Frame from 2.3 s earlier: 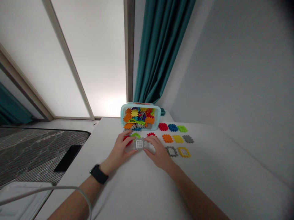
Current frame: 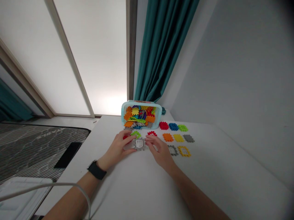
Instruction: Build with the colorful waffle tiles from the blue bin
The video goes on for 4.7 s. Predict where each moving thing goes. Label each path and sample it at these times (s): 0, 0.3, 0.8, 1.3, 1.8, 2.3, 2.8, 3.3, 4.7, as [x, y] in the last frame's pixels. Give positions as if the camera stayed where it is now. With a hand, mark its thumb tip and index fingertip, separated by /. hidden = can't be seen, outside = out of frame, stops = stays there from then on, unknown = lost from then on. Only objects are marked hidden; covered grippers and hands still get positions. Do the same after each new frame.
gray waffle tile with white window: [139, 144] [138, 144] [139, 143] [139, 142] [140, 146] [141, 145] [140, 143] [140, 146] [174, 149]
left hand: [135, 149]/[138, 138] [135, 149]/[137, 137] [135, 149]/[137, 137] [135, 148]/[137, 137] [137, 147]/[137, 145] [136, 150]/[137, 140] [136, 150]/[137, 139] [136, 152]/[138, 141] [168, 153]/[172, 145]
right hand: [147, 144]/[144, 138] [144, 151]/[140, 143] [144, 150]/[140, 141] [144, 149]/[142, 142] [144, 148]/[144, 149] [143, 146]/[145, 149] [144, 150]/[140, 143] [145, 152]/[140, 146] [178, 154]/[174, 151]

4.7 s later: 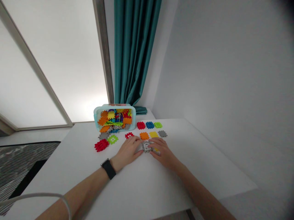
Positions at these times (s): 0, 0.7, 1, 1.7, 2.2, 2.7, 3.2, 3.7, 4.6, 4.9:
left hand: [142, 151]/[145, 143] [142, 151]/[144, 146] [143, 152]/[144, 147] [143, 151]/[145, 149] [143, 151]/[145, 149] [143, 151]/[144, 148] [143, 151]/[144, 148] [140, 151]/[142, 146] [116, 153]/[120, 150] [112, 150]/[116, 146]
right hand: [151, 151]/[147, 148] [151, 151]/[148, 148] [151, 152]/[147, 148] [154, 151]/[148, 148] [153, 150]/[149, 148] [153, 151]/[149, 150] [153, 151]/[149, 150] [156, 150]/[152, 147] [133, 152]/[128, 151] [126, 153]/[122, 150]

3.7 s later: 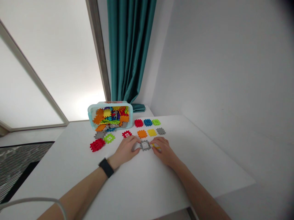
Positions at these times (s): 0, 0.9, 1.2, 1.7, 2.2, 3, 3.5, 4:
lime green open-center waffle tile: [109, 139] [109, 139] [109, 139] [109, 139] [109, 139] [115, 149] [116, 151] [114, 149]
left hand: [138, 149]/[140, 145] [113, 152]/[117, 149] [109, 150]/[113, 145] [94, 142]/[97, 139] [101, 146]/[103, 138] [111, 157]/[115, 148] [111, 156]/[113, 152] [110, 153]/[111, 150]
right hand: [155, 148]/[150, 145] [131, 152]/[126, 150] [123, 152]/[119, 149] [117, 154]/[111, 148] [113, 157]/[108, 145] [122, 156]/[118, 154] [122, 156]/[119, 155] [119, 155]/[113, 149]

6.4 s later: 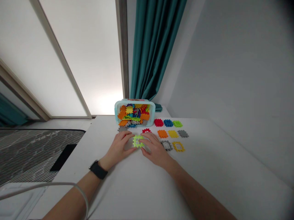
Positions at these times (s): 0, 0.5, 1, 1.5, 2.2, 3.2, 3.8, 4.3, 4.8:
lime green open-center waffle tile: [138, 141] [137, 140] [137, 141] [137, 140] [141, 147] [139, 145] [139, 143] [136, 142] [136, 143]
left hand: [136, 148]/[135, 137] [134, 146]/[134, 136] [134, 147]/[134, 136] [134, 146]/[134, 136] [135, 143]/[135, 146] [134, 142]/[133, 147] [136, 147]/[137, 145] [131, 148]/[131, 138] [132, 150]/[132, 139]

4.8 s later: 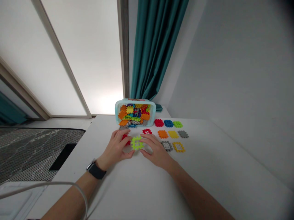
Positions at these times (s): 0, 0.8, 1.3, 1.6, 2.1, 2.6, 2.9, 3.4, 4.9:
lime green open-center waffle tile: [137, 143] [143, 142] [166, 140] [179, 135] [185, 127] [179, 123] stops
left hand: [133, 150]/[133, 139] [139, 149]/[139, 139] [162, 147]/[162, 136] [171, 139]/[172, 136] [167, 137]/[169, 136] stops
right hand: [142, 150]/[138, 142] [148, 148]/[143, 144] [171, 147]/[165, 141] [184, 142]/[180, 136] [189, 132]/[186, 128] [183, 127]/[180, 122] stops

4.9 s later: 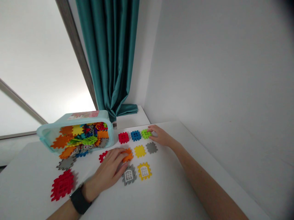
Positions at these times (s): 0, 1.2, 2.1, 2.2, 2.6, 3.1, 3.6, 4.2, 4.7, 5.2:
red waffle tile: [62, 185] [62, 185] [62, 185] [62, 185] [62, 185] [62, 185] [62, 185] [55, 196] [61, 192] [65, 188]
orange waffle tile: [68, 152] [68, 152] [68, 152] [68, 152] [68, 152] [61, 154] [54, 156] [31, 169] stops
lime green gear piece: hidden [83, 143] [83, 143] [83, 143] [83, 143] [84, 146] [88, 145] [82, 161] [82, 165] [74, 168]
orange waffle tile: hidden hidden [104, 135] [104, 135] [104, 135] [104, 135] [104, 135] [109, 155] [109, 157] [93, 177]
left hand: [126, 164]/[130, 157] [113, 159]/[114, 155] [57, 178]/[66, 170] [56, 178]/[64, 171] [59, 177]/[67, 171] [68, 178]/[72, 160] [62, 180]/[70, 170] [49, 208]/[60, 185] [59, 205]/[64, 188] [66, 200]/[64, 185]
right hand: [150, 137]/[147, 133] [128, 161]/[123, 159] [93, 166]/[84, 160] [91, 166]/[82, 160] [89, 171]/[81, 166] [87, 167]/[78, 161] [90, 165]/[84, 154] [86, 184]/[77, 176] [88, 189]/[83, 175] [83, 190]/[73, 186]

